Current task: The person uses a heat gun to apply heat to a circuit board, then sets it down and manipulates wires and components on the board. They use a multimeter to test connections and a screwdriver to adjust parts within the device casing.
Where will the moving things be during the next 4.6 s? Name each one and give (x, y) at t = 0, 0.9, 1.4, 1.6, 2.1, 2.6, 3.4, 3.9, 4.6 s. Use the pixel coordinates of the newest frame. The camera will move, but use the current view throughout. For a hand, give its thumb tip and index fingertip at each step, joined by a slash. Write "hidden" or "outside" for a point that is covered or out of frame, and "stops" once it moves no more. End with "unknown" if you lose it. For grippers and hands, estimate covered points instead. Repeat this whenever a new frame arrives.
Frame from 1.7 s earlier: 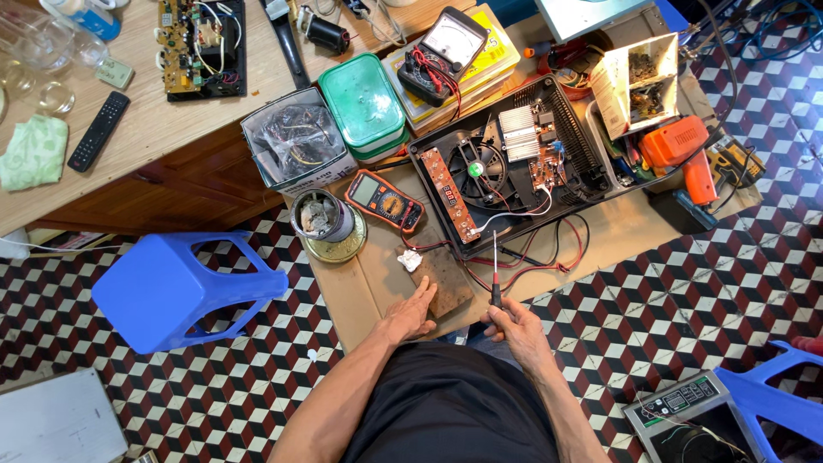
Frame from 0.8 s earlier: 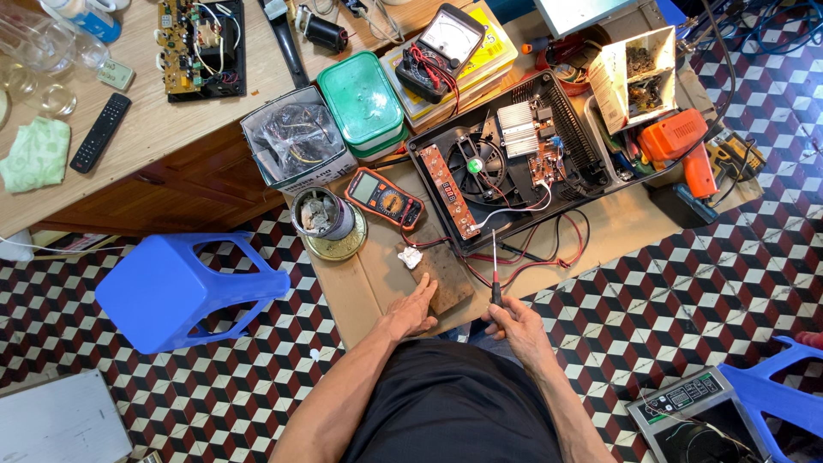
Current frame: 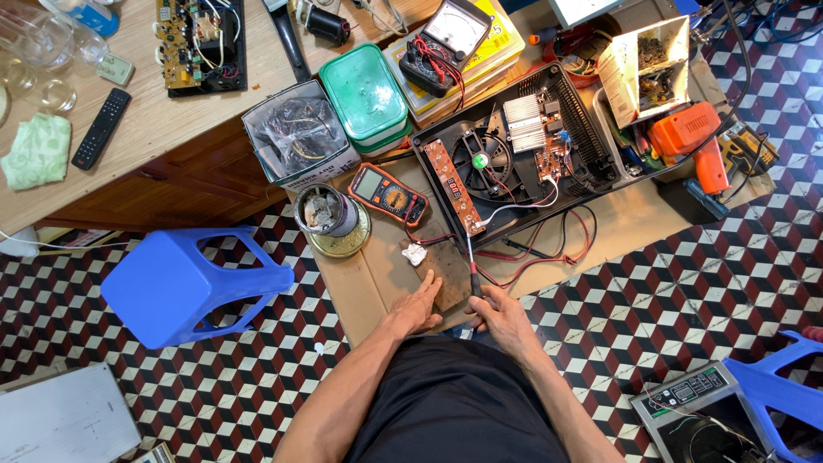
screwdriver with black and red handle: (473, 268) (434, 251) (449, 258) (448, 254) (435, 248) (430, 252) (438, 257) stops
left hand: (434, 322)/(438, 277) (446, 273)/(448, 278) (443, 277)/(438, 269) (442, 277)/(437, 271) (431, 271)/(423, 268) (426, 274)/(417, 272) (431, 275)/(424, 272) stops
right hand: (475, 300)/(470, 293) (449, 308)/(458, 272) (521, 328)/(516, 329) (524, 322)/(520, 323) (501, 325)/(508, 309) (501, 318)/(509, 301) (496, 324)/(503, 302) stops

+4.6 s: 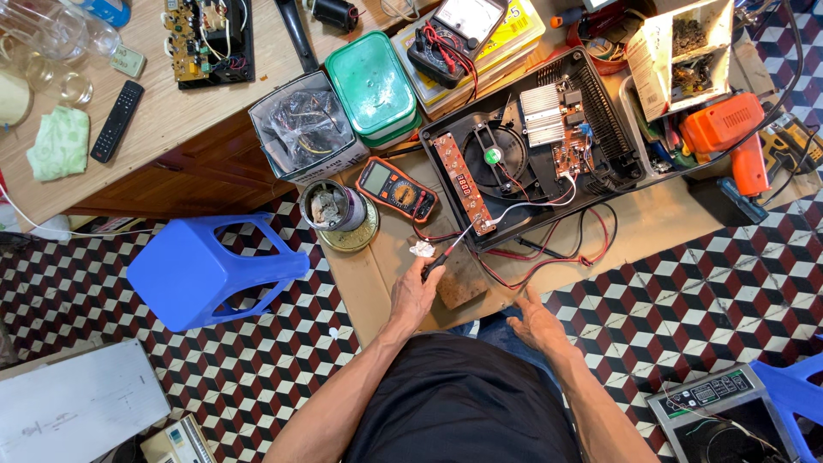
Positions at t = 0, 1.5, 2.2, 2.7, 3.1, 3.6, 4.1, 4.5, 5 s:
screwdriver with black and red handle: (449, 251) (429, 199) (429, 199) (430, 200) (430, 200) (431, 197) (430, 197) (429, 198) (437, 232)
left hand: (441, 268)/(434, 264) (422, 220)/(415, 217) (419, 221)/(413, 217) (419, 225)/(412, 221) (420, 223)/(414, 219) (422, 217)/(415, 213) (423, 216)/(416, 212) (421, 219)/(414, 216) (430, 250)/(426, 243)

